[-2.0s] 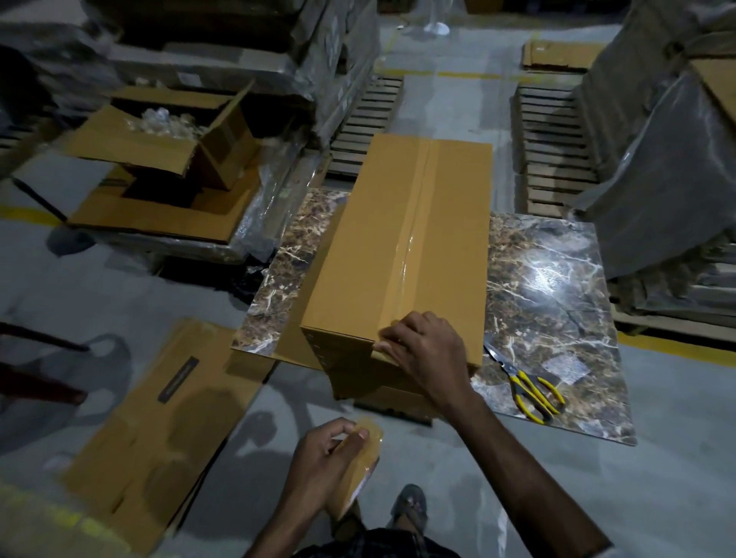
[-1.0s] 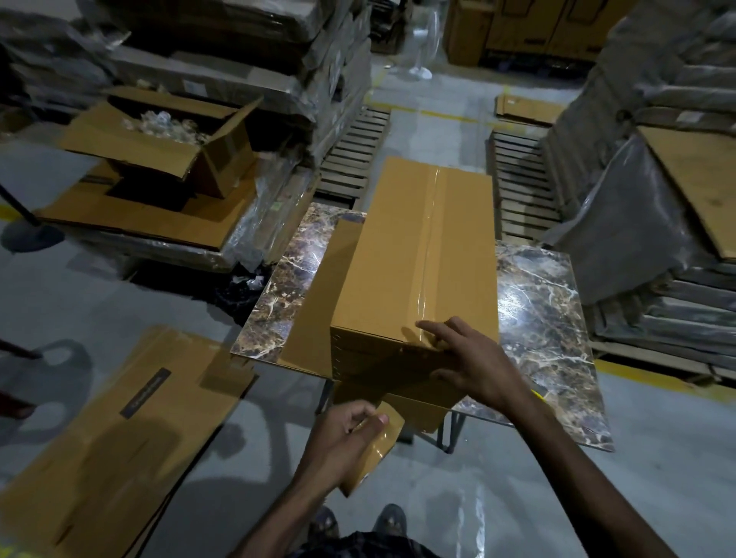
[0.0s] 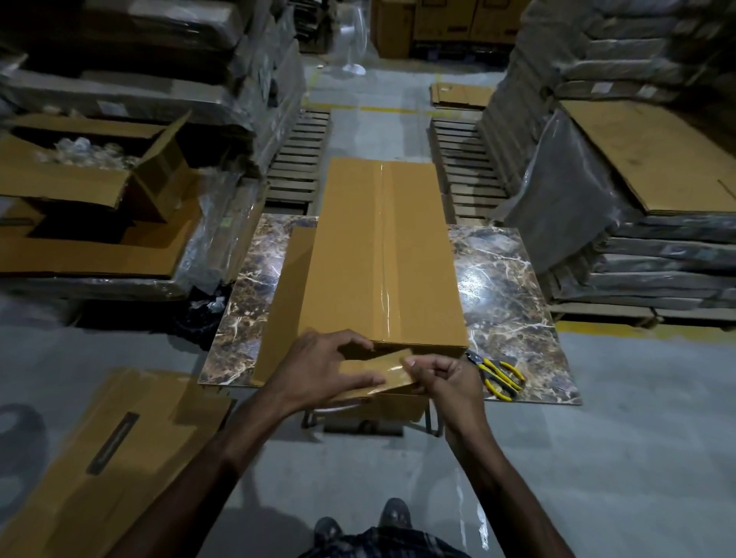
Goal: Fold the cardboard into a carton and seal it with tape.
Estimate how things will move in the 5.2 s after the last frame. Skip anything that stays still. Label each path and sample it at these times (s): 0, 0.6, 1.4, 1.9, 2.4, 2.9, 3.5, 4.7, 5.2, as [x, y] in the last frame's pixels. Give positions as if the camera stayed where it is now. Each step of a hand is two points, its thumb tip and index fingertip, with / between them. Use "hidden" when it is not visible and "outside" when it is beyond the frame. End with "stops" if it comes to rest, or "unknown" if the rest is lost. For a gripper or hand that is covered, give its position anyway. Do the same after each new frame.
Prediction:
brown packing tape roll: [351, 382] [249, 351] [243, 347] [241, 351] [252, 350] [253, 353] [258, 353] [267, 346] [269, 347]
left hand: [382, 379]/[372, 351] [290, 343]/[282, 338] [281, 336]/[270, 339] [286, 337]/[276, 339] [291, 334]/[288, 338] [294, 337]/[289, 339] [295, 337]/[290, 339] stops
right hand: [408, 362]/[409, 363] [500, 340]/[500, 346] [479, 344]/[477, 345] [469, 349]/[467, 348] [465, 346]/[467, 349] [467, 332]/[464, 322] [345, 345]/[348, 333] unknown

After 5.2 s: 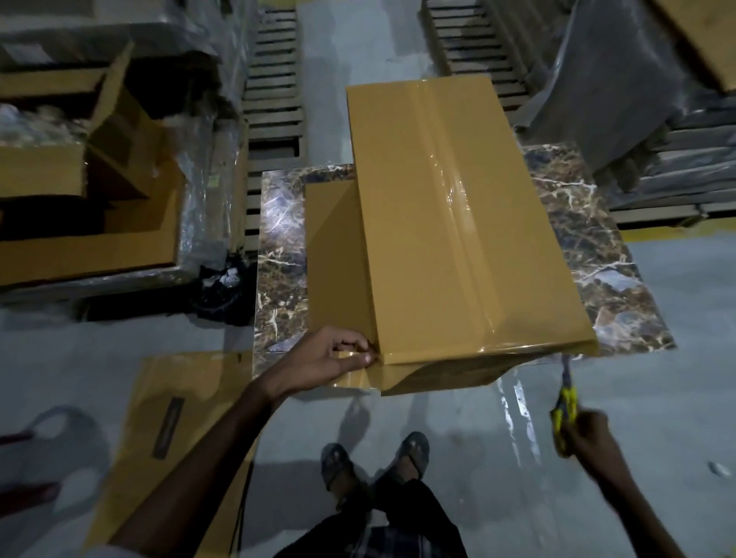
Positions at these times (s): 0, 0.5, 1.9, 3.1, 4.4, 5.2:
brown packing tape roll: [343, 372] [334, 377] [331, 376] [310, 431] [619, 286] [623, 279]
yellow-handled scissors: hidden [389, 471] [384, 433] [382, 464] [618, 319] [666, 340]
left hand: [373, 355]/[372, 356] [366, 357]/[369, 357] [362, 358]/[363, 363] [341, 390]/[302, 343] [625, 298]/[598, 272] [448, 362]/[393, 344]

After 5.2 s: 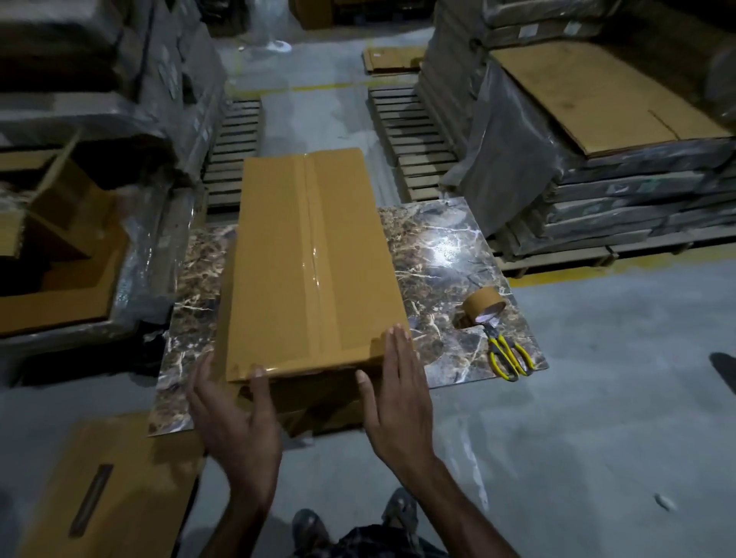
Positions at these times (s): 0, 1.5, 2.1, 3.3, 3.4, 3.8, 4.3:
left hand: [257, 368]/[214, 356] [236, 402]/[223, 385] [228, 393]/[222, 387] [234, 385]/[237, 360] [237, 387]/[236, 362] [310, 373]/[303, 359] [261, 380]/[267, 355]
right hand: [366, 369]/[393, 330] [434, 377]/[408, 335] [429, 371]/[408, 339] [405, 350]/[411, 339] [404, 351]/[410, 338] [348, 361]/[368, 342] [383, 361]/[388, 341]

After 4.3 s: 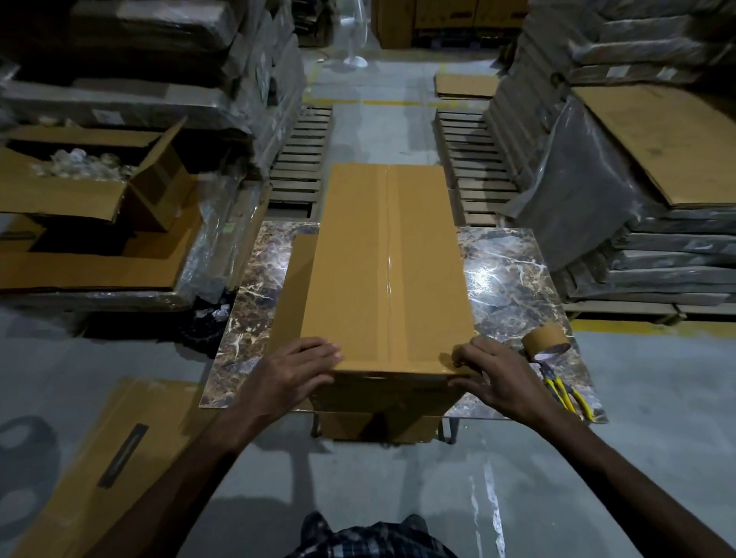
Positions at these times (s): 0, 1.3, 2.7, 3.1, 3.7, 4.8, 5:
brown cardboard carton: [388, 281] [386, 256] [329, 246] [339, 245] [357, 244] [381, 247] [381, 247]
left hand: [330, 375]/[338, 353] [353, 211]/[347, 228] [340, 325]/[348, 338] [296, 240]/[300, 263] [270, 242]/[271, 269] [528, 320]/[531, 297] [575, 328]/[562, 302]
right hand: [450, 381]/[458, 362] [417, 223]/[426, 240] [264, 204]/[289, 183] [329, 243]/[349, 224] [390, 238]/[434, 229] [549, 377]/[570, 381] [533, 389]/[552, 391]

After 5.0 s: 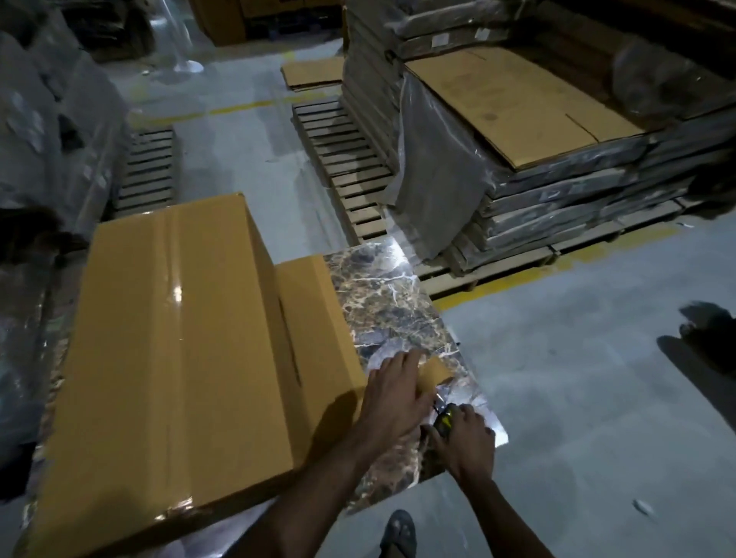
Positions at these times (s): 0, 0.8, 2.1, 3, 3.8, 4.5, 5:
brown packing tape roll: [432, 374] [407, 454] outside outside outside outside outside
yellow-handled scissors: [445, 419] [468, 447] outside [399, 472] outside stops
left hand: [436, 386]/[421, 348] [419, 435]/[413, 415] outside outside outside outside outside
right hand: [429, 438]/[449, 429] [451, 447]/[455, 447] [293, 534]/[297, 518] [391, 418]/[401, 415] outside outside [308, 500]/[306, 501]

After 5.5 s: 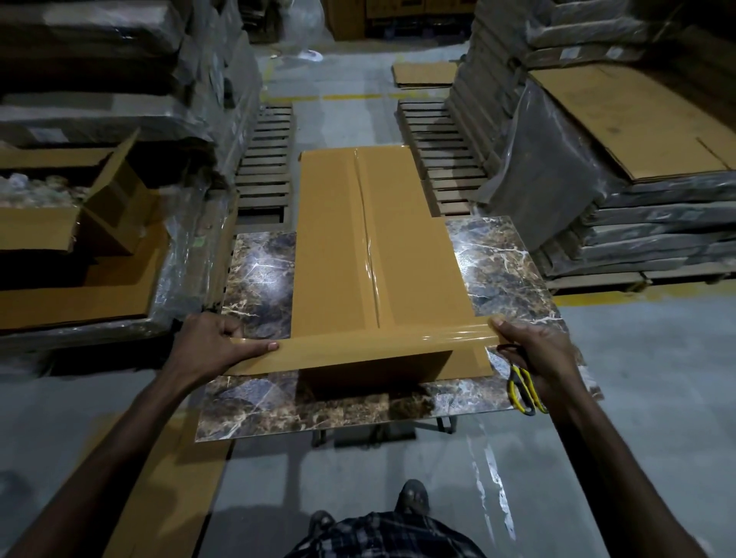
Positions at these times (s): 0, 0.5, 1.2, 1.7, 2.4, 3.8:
brown cardboard carton: [371, 255] [371, 255] [371, 255] [371, 255] [371, 255] [389, 248]
brown packing tape roll: [232, 357] [227, 356] [224, 346] [239, 355] [252, 358] [309, 370]
left hand: [273, 345]/[227, 356] [271, 342]/[228, 351] [266, 333]/[223, 344] [272, 341]/[232, 346] [284, 342]/[247, 340] [331, 340]/[307, 362]
right hand: [495, 321]/[496, 328] [482, 327]/[486, 334] [482, 321]/[483, 327] [471, 327]/[478, 334] [465, 343]/[473, 341] [338, 344]/[347, 333]

